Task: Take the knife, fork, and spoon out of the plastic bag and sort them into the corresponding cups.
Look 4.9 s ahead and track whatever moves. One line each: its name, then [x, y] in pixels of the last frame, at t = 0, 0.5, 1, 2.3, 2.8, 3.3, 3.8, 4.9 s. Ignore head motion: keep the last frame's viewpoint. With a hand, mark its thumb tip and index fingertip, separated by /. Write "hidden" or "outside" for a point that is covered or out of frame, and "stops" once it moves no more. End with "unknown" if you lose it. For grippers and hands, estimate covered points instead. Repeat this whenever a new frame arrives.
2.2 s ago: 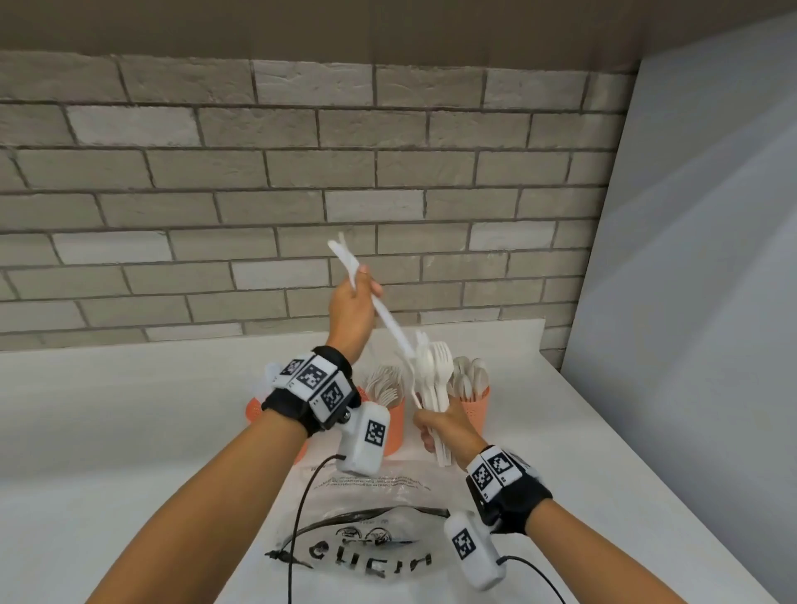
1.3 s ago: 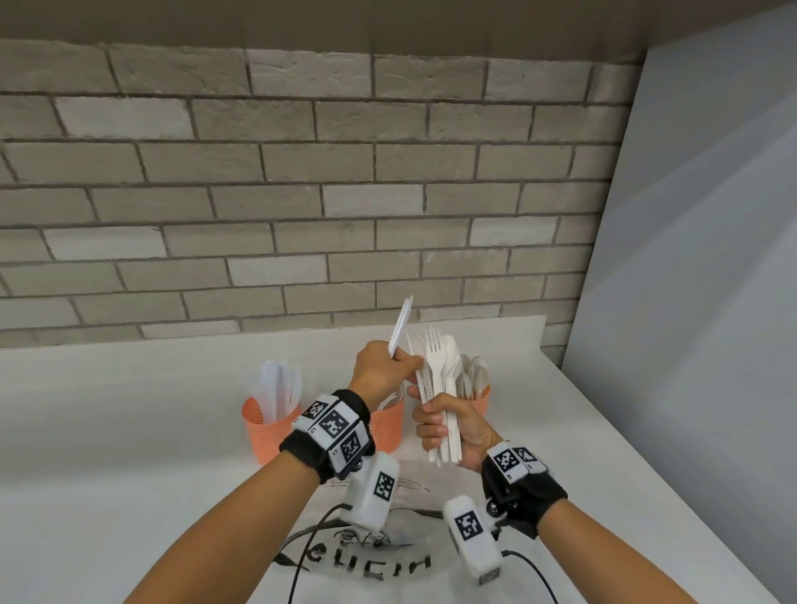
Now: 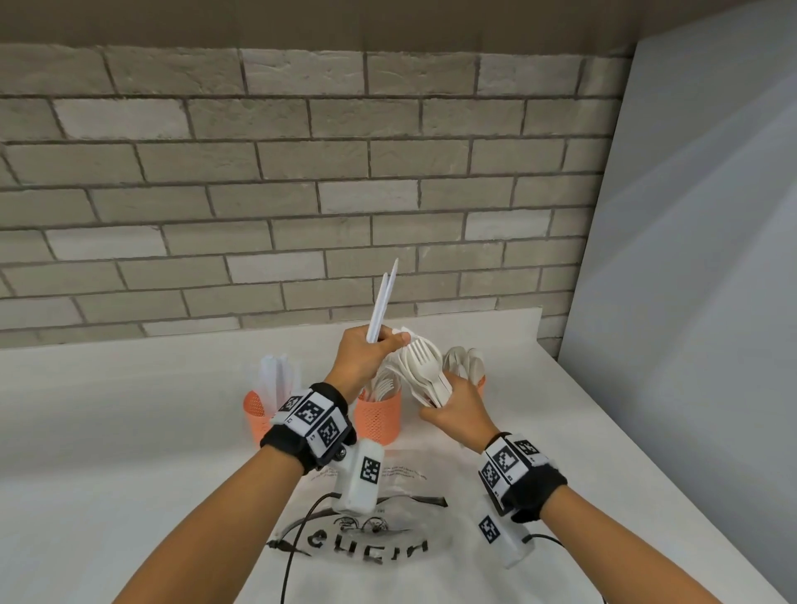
bunch of white plastic knives: [379, 318] [362, 317] [353, 340] [372, 303] [342, 293] [268, 336] [264, 367] hidden
bunch of white plastic cutlery with spoons: [427, 375] [431, 377] [431, 379] [433, 383] [424, 383] [445, 369] [434, 363] [422, 362]
left hand: [406, 331]/[395, 341] [385, 316]/[387, 328] [374, 333]/[371, 337] [391, 308]/[388, 321] [356, 295]/[360, 300] [292, 330]/[283, 357] [283, 346]/[278, 359] [352, 347]/[356, 346]
right hand: [416, 407]/[421, 391] [423, 408]/[427, 386] [427, 402]/[434, 377] [424, 413]/[422, 390] [418, 414]/[416, 390] [423, 387]/[424, 388] [413, 375]/[414, 375] [394, 366]/[403, 371]

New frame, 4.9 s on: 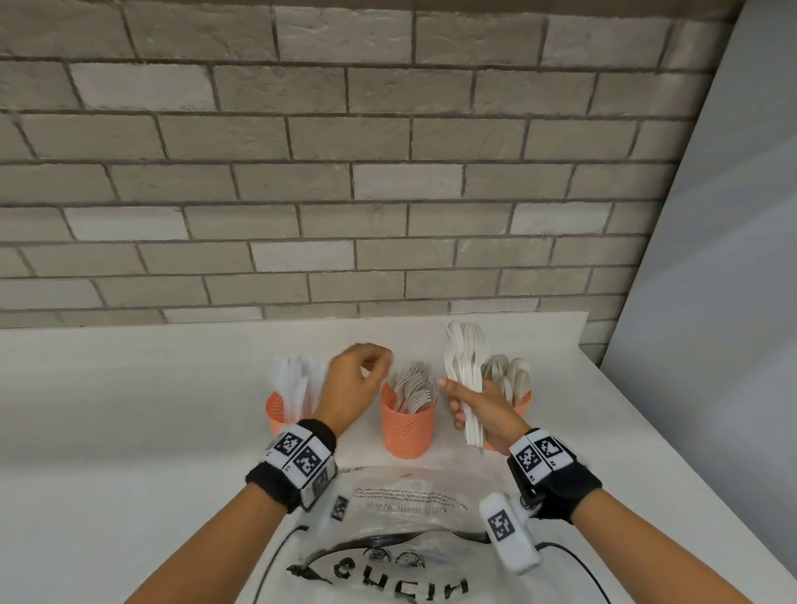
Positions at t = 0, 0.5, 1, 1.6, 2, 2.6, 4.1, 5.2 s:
bunch of white plastic forks: hidden [420, 360] [421, 359] [449, 358] [398, 328] [438, 357] [416, 394] [400, 374]
bunch of white plastic cutlery with spoons: [468, 377] [462, 391] [476, 377] [482, 380] [483, 387] [477, 385] [471, 404] [478, 402]
left hand: [389, 356]/[392, 354] [434, 356]/[425, 368] [452, 372]/[444, 374] [478, 362]/[463, 373] [403, 326]/[428, 346] [452, 365]/[446, 369] [450, 360]/[461, 386] [415, 367]/[430, 377]
right hand: [436, 381]/[446, 387] [435, 382]/[430, 394] [465, 395]/[471, 383] [469, 396]/[489, 381] [466, 409]/[475, 389] [460, 397]/[473, 388] [444, 397]/[448, 414] [466, 375]/[448, 392]

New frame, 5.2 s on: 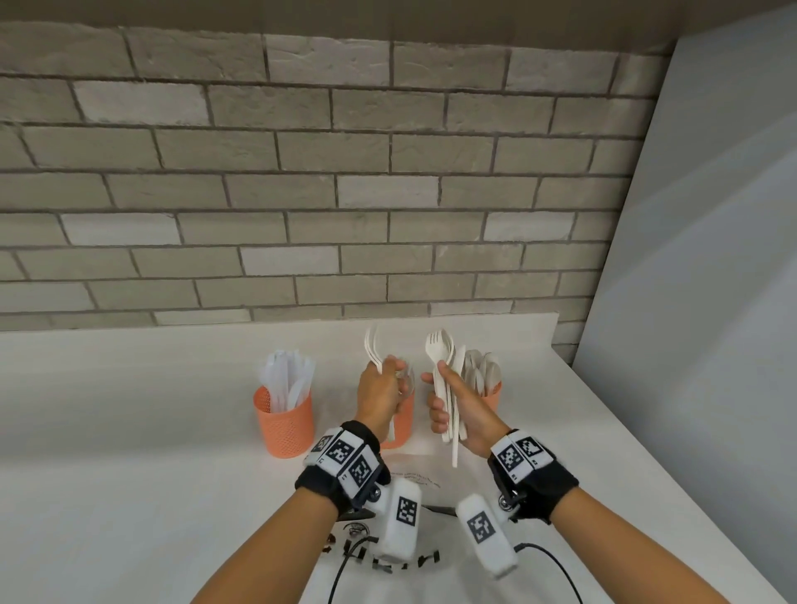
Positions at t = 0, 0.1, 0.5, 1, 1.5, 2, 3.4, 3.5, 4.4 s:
bunch of white plastic forks: [377, 362] [382, 362] [401, 364] [374, 344] [404, 350] [408, 363] [407, 362] [407, 363] [342, 316]
bunch of white plastic cutlery with spoons: [447, 386] [446, 385] [438, 379] [446, 381] [442, 377] [452, 375] [457, 376] [456, 377] [515, 374]
left hand: [391, 357]/[405, 365] [397, 360]/[409, 370] [434, 365]/[432, 380] [380, 328]/[392, 341] [426, 354]/[432, 359] [434, 354]/[433, 368] [434, 359]/[435, 372] [439, 362]/[439, 375] [360, 312]/[362, 325]
right hand: [437, 362]/[421, 378] [435, 365]/[421, 378] [425, 372]/[414, 379] [429, 382]/[426, 386] [424, 383]/[425, 379] [438, 376]/[435, 362] [438, 376]/[432, 376] [439, 375]/[433, 375] [491, 374]/[496, 401]

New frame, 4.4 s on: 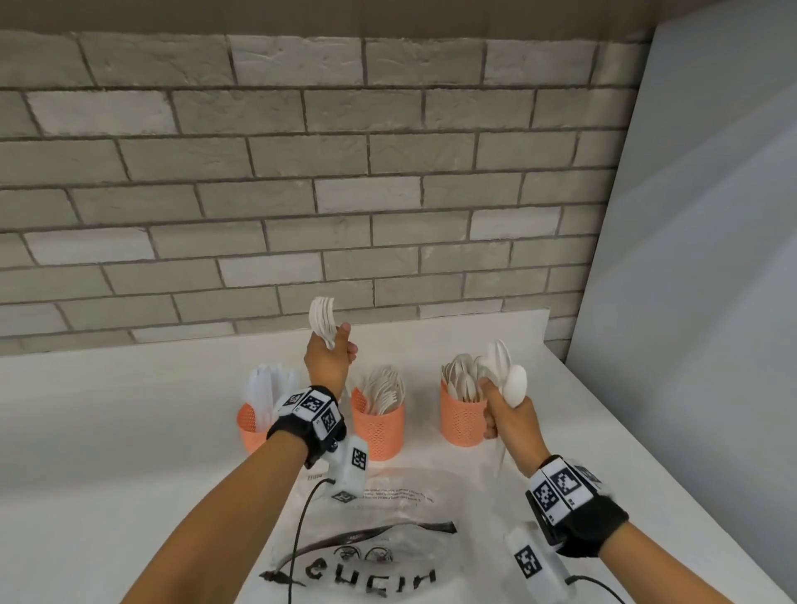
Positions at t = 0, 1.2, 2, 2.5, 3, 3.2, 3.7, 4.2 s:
bunch of white plastic forks: [325, 328] [372, 372] hidden hidden hidden hidden hidden hidden
bunch of white plastic cutlery with spoons: [506, 380] [520, 375] [506, 363] [545, 344] hidden hidden hidden hidden
left hand: [343, 322]/[346, 336] [377, 355]/[375, 354] [400, 371]/[376, 353] [403, 349]/[389, 340] unknown
right hand: [481, 381]/[487, 409] [495, 371]/[493, 397] [518, 360]/[487, 366] [510, 336]/[518, 350] unknown

